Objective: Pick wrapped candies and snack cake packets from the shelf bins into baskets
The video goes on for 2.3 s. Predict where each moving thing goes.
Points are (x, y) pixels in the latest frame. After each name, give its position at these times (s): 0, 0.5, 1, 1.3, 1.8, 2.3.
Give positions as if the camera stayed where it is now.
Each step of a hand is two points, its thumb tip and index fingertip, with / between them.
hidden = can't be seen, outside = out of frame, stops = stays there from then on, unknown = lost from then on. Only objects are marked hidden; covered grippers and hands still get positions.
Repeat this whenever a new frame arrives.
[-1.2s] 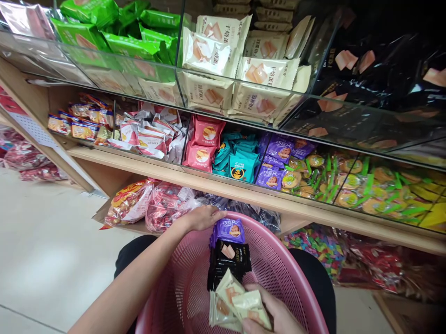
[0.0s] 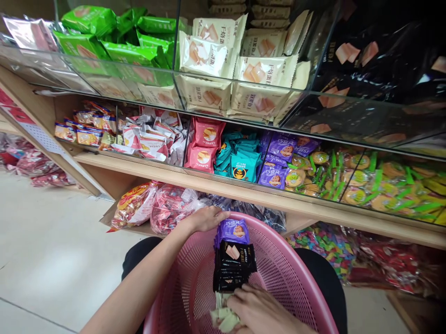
right hand: outside/(230, 312) (237, 320)/(227, 285) (244, 306)/(228, 285) (227, 311)/(213, 292) (243, 311)/(221, 288) (234, 307)/(215, 288)

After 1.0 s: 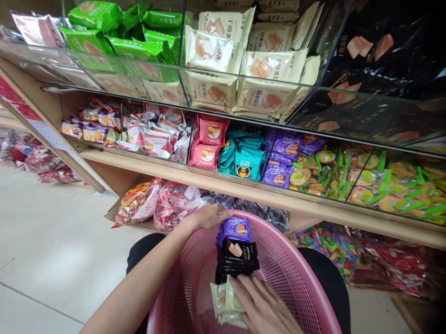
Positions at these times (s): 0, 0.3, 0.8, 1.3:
right hand: (247, 303)/(231, 281) (230, 307)/(216, 288) (246, 307)/(224, 284) (237, 303)/(218, 285)

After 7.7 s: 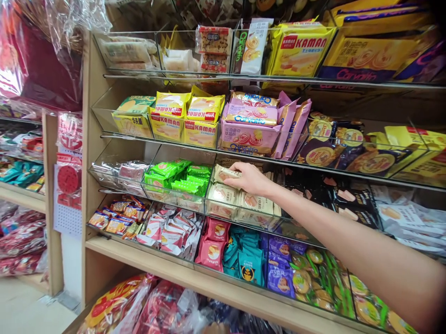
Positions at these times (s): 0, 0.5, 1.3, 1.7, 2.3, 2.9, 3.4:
bunch of cream wafer packets: (226, 175) (274, 190) outside outside outside outside outside
right hand: (224, 180)/(228, 176) (268, 212)/(274, 198) outside outside outside outside outside

